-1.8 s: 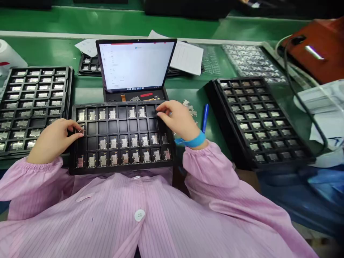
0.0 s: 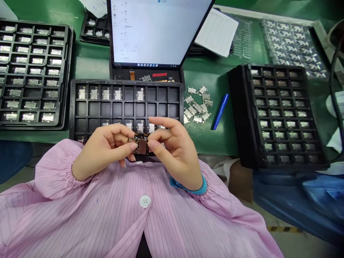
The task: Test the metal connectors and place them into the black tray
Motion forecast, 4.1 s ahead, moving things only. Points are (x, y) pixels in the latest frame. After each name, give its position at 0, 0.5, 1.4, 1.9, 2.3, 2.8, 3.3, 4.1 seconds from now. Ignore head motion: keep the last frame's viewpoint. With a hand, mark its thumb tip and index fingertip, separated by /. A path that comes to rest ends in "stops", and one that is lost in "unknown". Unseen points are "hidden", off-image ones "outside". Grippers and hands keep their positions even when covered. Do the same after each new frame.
small metal connector board: (142, 145) (146, 144) (147, 141) stops
left hand: (140, 147)/(135, 139) (134, 141)/(138, 136) (135, 141)/(145, 134) (135, 140)/(145, 134) (136, 139)/(145, 133) (135, 137)/(144, 131) (135, 136)/(142, 130) (136, 137)/(145, 132)
right hand: (149, 140)/(150, 124) (148, 142)/(156, 151) (149, 138)/(157, 148) stops

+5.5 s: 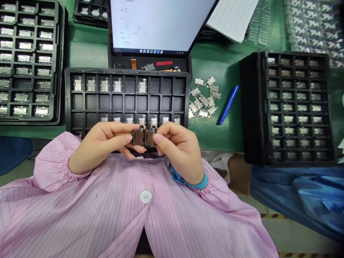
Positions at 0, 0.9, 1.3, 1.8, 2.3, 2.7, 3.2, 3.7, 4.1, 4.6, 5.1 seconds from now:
small metal connector board: (138, 137) (136, 138) (57, 100) (79, 122) (95, 118) (90, 122) hidden hidden hidden hidden hidden
small metal connector board: (150, 137) (148, 137) (159, 119) (150, 120) (139, 124) (165, 121) hidden hidden hidden hidden hidden
small metal connector board: (117, 85) (117, 85) (117, 85) (117, 85) (117, 85) (117, 85) (117, 84) (136, 114) (137, 126) stops
small metal connector board: (142, 86) (142, 86) (142, 86) (142, 86) (142, 86) (142, 86) (141, 86) (152, 112) (154, 124) (152, 124) (150, 124)
left hand: (136, 136)/(146, 129) (135, 134)/(143, 129) (53, 102)/(51, 88) (79, 120)/(75, 118) (99, 121)/(96, 124) (93, 114)/(85, 115) (119, 91)/(116, 83) (141, 107)/(130, 101) (139, 119)/(131, 116) (130, 113)/(133, 116) (127, 112)/(133, 117)
right hand: (153, 134)/(160, 145) (153, 134)/(158, 145) (167, 118)/(169, 127) (151, 122)/(154, 129) (135, 129)/(135, 133) (165, 99)/(164, 104) (146, 87)/(143, 83) (159, 106)/(170, 66) (160, 120)/(173, 80) (159, 121)/(172, 86) (157, 122)/(168, 87)

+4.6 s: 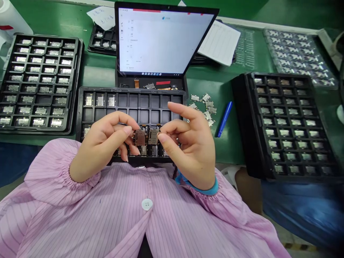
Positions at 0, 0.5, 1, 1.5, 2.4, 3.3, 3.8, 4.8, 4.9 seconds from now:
small metal connector board: (140, 137) (139, 138) (139, 137) (139, 136) (136, 132) (121, 117) stops
small metal connector board: (153, 136) (151, 136) (152, 136) (151, 135) (150, 132) (133, 116) stops
small metal connector board: (111, 101) (111, 101) (111, 101) (111, 101) (111, 101) (111, 101) (111, 101) (142, 126) (143, 130)
small metal connector board: (100, 100) (100, 100) (100, 100) (100, 100) (100, 100) hidden hidden (101, 101) (112, 117)
left hand: (135, 126)/(137, 129) (133, 126)/(137, 129) (134, 125)/(137, 128) (133, 125)/(136, 128) (132, 123)/(132, 126) (118, 110)/(117, 106) (113, 103)/(111, 99) (103, 104)/(102, 100) (113, 114)/(110, 107)
right hand: (159, 134)/(168, 106) (158, 134)/(166, 107) (158, 133)/(165, 107) (157, 132)/(163, 107) (157, 129)/(162, 106) (137, 115)/(137, 103) (139, 117)/(137, 109) (147, 125)/(150, 131) (147, 127)/(150, 134)

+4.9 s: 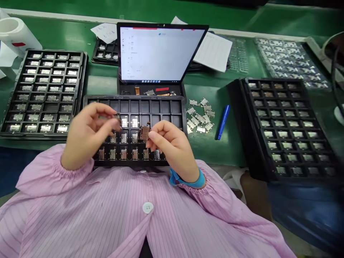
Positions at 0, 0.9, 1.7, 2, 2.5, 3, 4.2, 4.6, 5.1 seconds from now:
small metal connector board: (145, 133) (145, 141) (145, 141) (145, 141) (145, 141) (145, 141) (145, 122) stops
small metal connector board: (116, 122) (134, 141) (136, 142) (135, 141) (135, 142) (135, 141) (113, 121) stops
small metal connector board: (94, 107) (94, 107) (94, 107) (94, 107) (94, 107) (94, 107) (94, 107) (93, 107) (97, 117)
left hand: (116, 119)/(114, 113) (134, 137)/(131, 135) (133, 137)/(132, 135) (133, 137)/(132, 134) (133, 138)/(132, 134) (133, 137)/(132, 134) (111, 120)/(113, 118) (95, 110)/(94, 104) (100, 115)/(100, 113)
right hand: (148, 131)/(152, 138) (148, 140)/(153, 147) (148, 139)/(155, 146) (148, 139)/(155, 146) (148, 139)/(154, 146) (147, 139)/(154, 146) (147, 122)/(152, 127) (145, 123)/(151, 124) (152, 134)/(157, 136)

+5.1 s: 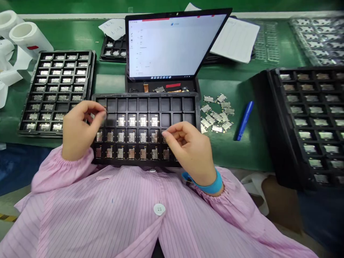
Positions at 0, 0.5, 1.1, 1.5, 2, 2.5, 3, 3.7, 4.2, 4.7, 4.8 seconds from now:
small metal connector board: (104, 117) (151, 151) (153, 151) (153, 151) (153, 151) (152, 151) (116, 116) (112, 123) stops
left hand: (108, 114)/(107, 113) (151, 160)/(154, 138) (153, 158)/(151, 144) (152, 159)/(151, 144) (152, 159)/(151, 144) (152, 159)/(150, 143) (117, 126)/(118, 113) (120, 132)/(119, 122) (137, 146)/(134, 134) (140, 152)/(139, 137) (140, 153)/(139, 138)
right hand: (162, 134)/(166, 136) (154, 149)/(161, 156) (156, 148)/(162, 156) (157, 149)/(162, 156) (157, 148)/(161, 156) (157, 149)/(161, 156) (163, 147)/(166, 155) (215, 133)/(214, 126) (210, 135)/(216, 128) (207, 135)/(215, 131) (207, 135)/(214, 131)

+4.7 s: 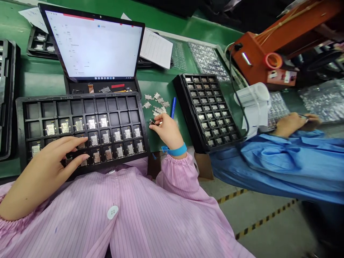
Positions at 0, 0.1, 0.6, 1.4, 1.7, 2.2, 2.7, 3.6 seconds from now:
small metal connector board: (153, 123) (154, 123) (105, 151) (91, 150) (93, 151) (92, 151) (95, 151) (96, 151)
small metal connector board: hidden hidden (122, 145) (110, 148) (110, 149) (109, 150) (112, 149) (113, 149)
left hand: (88, 154)/(88, 140) (88, 156)/(89, 140) (105, 155)/(106, 154) (94, 145)/(96, 145) (97, 147)/(96, 144) (98, 149)/(95, 145) (93, 148)/(103, 141) (94, 148)/(104, 140)
right hand: (150, 126)/(155, 122) (150, 126)/(154, 122) (106, 152)/(113, 147) (102, 144)/(106, 153) (103, 145)/(109, 157) (104, 149)/(109, 161) (108, 147)/(114, 160) (109, 146)/(114, 158)

